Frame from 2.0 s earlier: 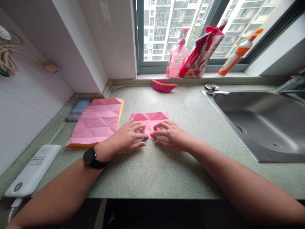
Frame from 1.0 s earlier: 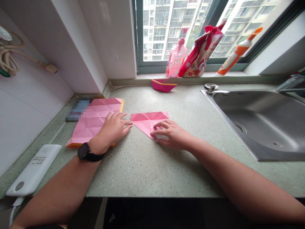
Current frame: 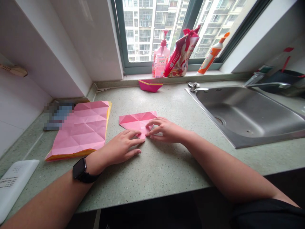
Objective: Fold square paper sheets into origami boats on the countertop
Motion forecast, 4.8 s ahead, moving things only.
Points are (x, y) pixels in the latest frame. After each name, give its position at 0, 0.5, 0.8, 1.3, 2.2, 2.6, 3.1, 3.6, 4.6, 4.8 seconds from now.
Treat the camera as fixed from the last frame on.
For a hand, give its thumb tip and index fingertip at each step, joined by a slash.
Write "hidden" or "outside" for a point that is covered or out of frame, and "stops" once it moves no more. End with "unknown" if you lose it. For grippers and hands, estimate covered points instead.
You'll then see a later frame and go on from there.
pink origami paper sheet: (139, 123) (139, 123) (139, 123) (139, 123) (138, 123) (137, 124) (137, 124) (141, 127) (141, 131) (140, 131)
left hand: (140, 151)/(146, 143) (140, 151)/(145, 144) (141, 152)/(145, 143) (141, 153)/(147, 142) (141, 154)/(146, 143) (140, 154)/(146, 142) (141, 155)/(146, 141) (137, 140)/(140, 132) (126, 137)/(136, 129) (127, 139)/(137, 132)
right hand: (150, 138)/(146, 138) (154, 128)/(152, 128) (156, 123)/(154, 124) (148, 128)/(144, 126) (143, 128)/(140, 127) (144, 128)/(139, 127) (144, 128)/(139, 126) (147, 131)/(142, 130) (149, 135)/(144, 137) (150, 141)/(144, 135)

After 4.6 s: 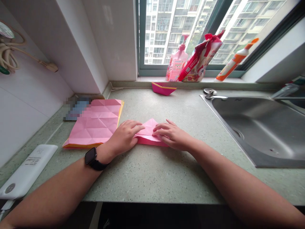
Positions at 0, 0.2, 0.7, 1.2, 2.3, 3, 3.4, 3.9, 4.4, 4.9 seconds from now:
left hand: (135, 136)/(146, 130) (136, 139)/(146, 133) (133, 139)/(139, 143) (138, 135)/(139, 132) (145, 134)/(148, 131) (138, 135)/(141, 137) (145, 141)/(147, 137) (147, 144)/(148, 137) (147, 144)/(149, 137) (149, 143)/(152, 133)
right hand: (158, 137)/(152, 139) (158, 144)/(152, 137) (166, 138)/(161, 142) (162, 133)/(157, 132) (163, 132)/(156, 129) (163, 131)/(160, 134) (159, 135)/(154, 134) (158, 138)/(153, 138) (169, 136)/(168, 139) (159, 135)/(153, 134)

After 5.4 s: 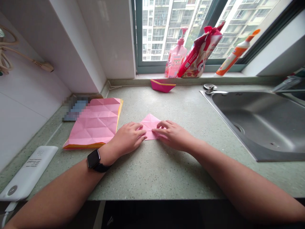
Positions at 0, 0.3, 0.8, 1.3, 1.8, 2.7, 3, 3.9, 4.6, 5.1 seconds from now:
pink origami paper sheet: (150, 128) (149, 128) (148, 128) (149, 126) (150, 127) (139, 152) (142, 138) (149, 127) stops
left hand: (145, 137)/(146, 134) (139, 137)/(138, 136) (134, 142)/(131, 137) (137, 130)/(137, 133) (141, 130)/(140, 121) (135, 125)/(139, 119) (142, 132)/(143, 127) (142, 136)/(145, 135) (138, 133)/(136, 136) (137, 131)/(140, 124)
right hand: (157, 136)/(152, 133) (157, 136)/(152, 133) (157, 138)/(152, 133) (157, 139)/(153, 132) (163, 127)/(156, 126) (151, 149)/(142, 144) (150, 141)/(145, 135) (158, 138)/(155, 136) (161, 134)/(158, 134) (162, 132)/(157, 134)

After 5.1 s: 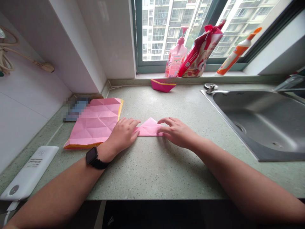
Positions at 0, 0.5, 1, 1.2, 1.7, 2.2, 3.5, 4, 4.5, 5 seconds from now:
left hand: (138, 131)/(140, 124) (150, 146)/(153, 137) (150, 147)/(152, 137) (150, 147)/(152, 137) (150, 147)/(151, 138) (149, 146)/(152, 135) (140, 137)/(137, 138) (132, 136)/(127, 139) (133, 133)/(131, 131) (139, 137)/(143, 134)
right hand: (163, 132)/(158, 134) (161, 134)/(156, 136) (159, 138)/(154, 139) (162, 137)/(158, 139) (174, 136)/(173, 140) (164, 134)/(162, 136) (157, 139)/(152, 137) (157, 139)/(152, 137) (158, 139)/(153, 138) (161, 136)/(157, 135)

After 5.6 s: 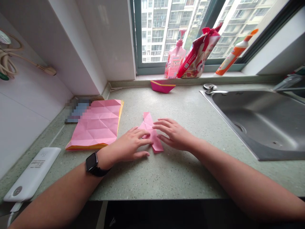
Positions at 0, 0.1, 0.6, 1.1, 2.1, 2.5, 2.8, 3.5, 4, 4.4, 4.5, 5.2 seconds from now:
pink origami paper sheet: (150, 131) (149, 130) (143, 131) (142, 131) (146, 134) (147, 134) (146, 134) (147, 134) (151, 136) (156, 134) (156, 133) (157, 127)
left hand: (148, 155)/(154, 144) (148, 152)/(153, 140) (148, 151)/(150, 144) (151, 153)/(156, 142) (155, 151)/(157, 141) (155, 151)/(157, 141) (155, 151)/(157, 142) (155, 151)/(158, 140) (137, 139)/(143, 132) (139, 138)/(139, 140) (140, 139)/(140, 141) (147, 146)/(149, 144)
right hand: (157, 138)/(150, 132) (156, 142)/(153, 136) (161, 137)/(159, 139) (162, 135)/(161, 136) (161, 133)/(161, 132) (159, 134)/(160, 131) (162, 132)/(162, 128) (162, 130)/(160, 133) (164, 131)/(165, 134) (165, 128)/(165, 128) (165, 128)/(164, 127) (157, 138)/(156, 140)

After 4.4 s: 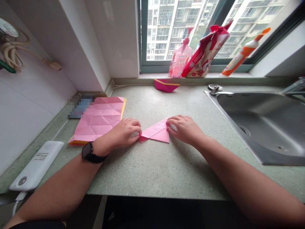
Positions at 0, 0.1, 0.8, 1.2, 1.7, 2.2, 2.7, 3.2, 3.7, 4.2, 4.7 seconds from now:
pink origami paper sheet: (158, 132) (158, 132) (159, 126) (159, 124) (159, 124) (159, 123) (158, 124) stops
left hand: (141, 136)/(141, 138) (142, 137)/(141, 139) (148, 144)/(150, 142) (147, 143)/(155, 143) (138, 141)/(156, 141) (142, 143)/(154, 144) (143, 144)/(153, 144) (147, 148)/(153, 145) (147, 148)/(153, 145) (147, 146)/(152, 145) (148, 139)/(150, 135)
right hand: (167, 127)/(167, 127) (167, 127)/(166, 126) (159, 136)/(158, 139) (157, 138)/(157, 139) (155, 135)/(158, 136) (156, 135)/(156, 134) (156, 134)/(157, 132) (160, 132)/(158, 130) (162, 127)/(160, 126) (162, 131)/(160, 126) (162, 128)/(160, 130)

